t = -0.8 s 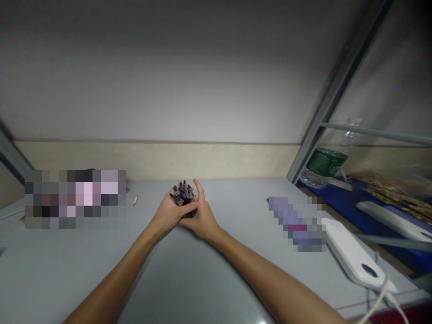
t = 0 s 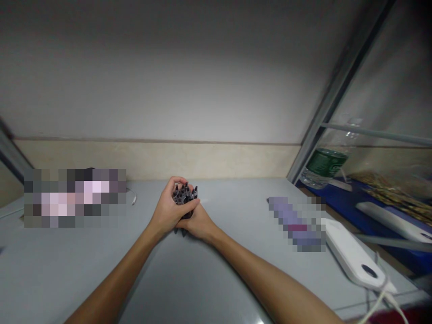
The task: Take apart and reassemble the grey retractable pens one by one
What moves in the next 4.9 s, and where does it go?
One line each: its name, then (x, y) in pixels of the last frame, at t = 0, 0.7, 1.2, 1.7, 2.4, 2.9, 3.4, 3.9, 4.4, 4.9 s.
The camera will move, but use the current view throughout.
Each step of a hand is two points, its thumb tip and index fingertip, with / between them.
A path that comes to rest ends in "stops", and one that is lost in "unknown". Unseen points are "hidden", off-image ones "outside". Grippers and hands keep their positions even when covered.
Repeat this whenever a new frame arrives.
bunch of grey pens: (184, 200) (179, 200) (180, 202) (157, 225) (139, 228) (147, 232) (147, 226) (154, 217) (134, 222) (134, 222)
grey retractable pen: hidden hidden hidden hidden hidden hidden (161, 233) (168, 233) (202, 204) (205, 204)
left hand: (199, 200)/(187, 185) (196, 199)/(187, 190) (195, 204)/(188, 193) (176, 202)/(172, 190) (171, 201)/(161, 193) (168, 199)/(158, 193) (161, 217)/(156, 206) (162, 211)/(159, 204) (193, 207)/(195, 201) (189, 205)/(188, 212)
right hand: (172, 223)/(169, 206) (166, 231)/(166, 203) (166, 235)/(168, 207) (157, 238)/(167, 217) (167, 236)/(170, 209) (170, 236)/(159, 219) (169, 233)/(162, 222) (186, 223)/(184, 219) (211, 204)/(210, 211) (214, 203)/(215, 215)

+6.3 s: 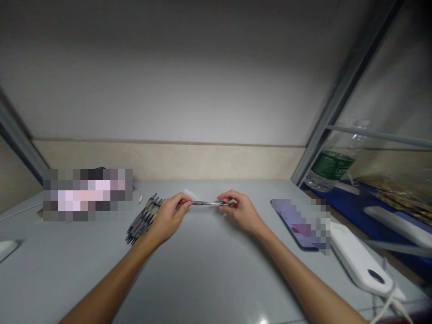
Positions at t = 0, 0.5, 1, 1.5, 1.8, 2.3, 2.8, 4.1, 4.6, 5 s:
grey retractable pen: (211, 203) (208, 201) (207, 200) (207, 200) (208, 199) (206, 191) (207, 195) (211, 202) stops
left hand: (191, 203)/(191, 206) (188, 199)/(188, 202) (188, 199)/(187, 201) (188, 200)/(188, 201) (188, 199)/(187, 202) (182, 193)/(180, 195) (184, 196)/(183, 197) (191, 202)/(189, 202) stops
right hand: (220, 207)/(218, 200) (220, 203)/(220, 205) (221, 203)/(220, 198) (222, 200)/(220, 197) (222, 201)/(221, 199) (232, 193)/(231, 188) (228, 197)/(228, 192) (223, 199)/(222, 201) (219, 206)/(220, 209) (219, 203)/(219, 203)

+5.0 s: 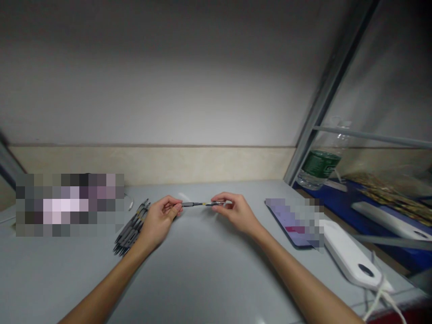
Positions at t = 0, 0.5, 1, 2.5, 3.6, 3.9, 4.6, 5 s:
grey retractable pen: (203, 204) (203, 206) (202, 206) (237, 214) (238, 213) (238, 211) (234, 199) (236, 200)
left hand: (183, 205)/(182, 206) (183, 205)/(182, 207) (183, 205)/(179, 210) (176, 219)/(179, 217) (175, 219)/(180, 217) (173, 219)/(180, 214) (172, 219)/(177, 216) (181, 217)/(185, 216)
right hand: (212, 206)/(213, 206) (214, 203)/(216, 216) (212, 208)/(209, 207) (252, 184)/(253, 198) (253, 185)/(255, 197) (253, 181)/(254, 196) (233, 202)/(231, 201) (238, 203)/(237, 203)

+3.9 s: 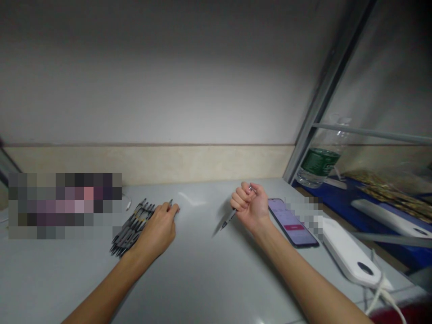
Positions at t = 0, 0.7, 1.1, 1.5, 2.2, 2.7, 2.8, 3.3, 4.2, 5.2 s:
grey retractable pen: (235, 211) (232, 198) (234, 200) (236, 201) (242, 199) (244, 204) (244, 204) (248, 213) (248, 213) hidden
grey retractable pen: hidden (175, 216) (180, 214) (181, 212) (183, 216) (184, 218) (184, 218) (195, 210) (198, 212) (199, 202)
left hand: (170, 219)/(178, 213) (170, 219)/(175, 216) (178, 217)/(183, 215) (182, 213)/(189, 208) (184, 216)/(191, 212) (183, 218)/(193, 214) (184, 219)/(194, 214) (187, 216)/(191, 213) (182, 213)/(179, 222) (178, 202)/(178, 204)
right hand: (251, 180)/(252, 195) (232, 201)/(230, 200) (237, 202)/(236, 202) (242, 202)/(237, 203) (244, 202)/(241, 200) (236, 199)/(234, 194) (227, 200)/(225, 194) (211, 203)/(213, 214) (208, 212)/(207, 220) (212, 200)/(210, 200)

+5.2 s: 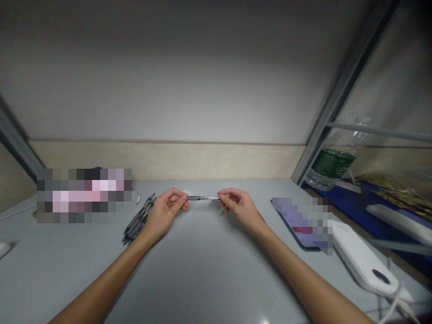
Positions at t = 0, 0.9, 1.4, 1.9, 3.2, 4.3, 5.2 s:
grey retractable pen: (207, 198) (207, 199) (207, 199) (206, 194) (207, 199) (205, 202) (219, 199)
left hand: (187, 197)/(186, 199) (187, 198)/(185, 201) (188, 198)/(185, 202) (185, 195)/(182, 200) (188, 199)/(184, 200) (187, 200)/(183, 204) (202, 221)/(206, 216)
right hand: (220, 197)/(218, 197) (220, 201)/(219, 198) (220, 198)/(218, 197) (225, 197)/(225, 186) (224, 191)/(221, 207) (219, 199)/(225, 218) (233, 186)/(230, 189)

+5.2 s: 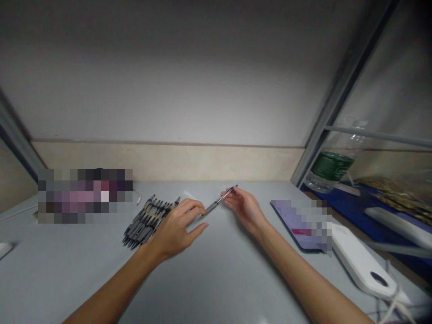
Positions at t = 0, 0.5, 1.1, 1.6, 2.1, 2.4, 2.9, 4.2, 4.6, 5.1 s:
grey retractable pen: (219, 201) (245, 210) (246, 209) (247, 207) (246, 209) (245, 207) (250, 189) (254, 213) stops
grey retractable pen: hidden hidden hidden hidden hidden hidden hidden (193, 209) (205, 209) (206, 202)
left hand: (202, 222)/(206, 217) (184, 207)/(186, 208) (177, 212)/(179, 210) (172, 211)/(177, 207) (172, 210)/(177, 207) (172, 210)/(179, 207) (171, 211)/(181, 209) (189, 211)/(189, 214) (199, 212)/(200, 211) (187, 202)/(189, 208)
right hand: (233, 188)/(230, 191) (257, 182)/(259, 196) (260, 183)/(262, 196) (262, 182)/(262, 195) (259, 182)/(262, 195) (263, 178)/(259, 192) (254, 194)/(250, 184) (224, 206)/(221, 193) (207, 210)/(206, 216) (220, 198)/(221, 211)

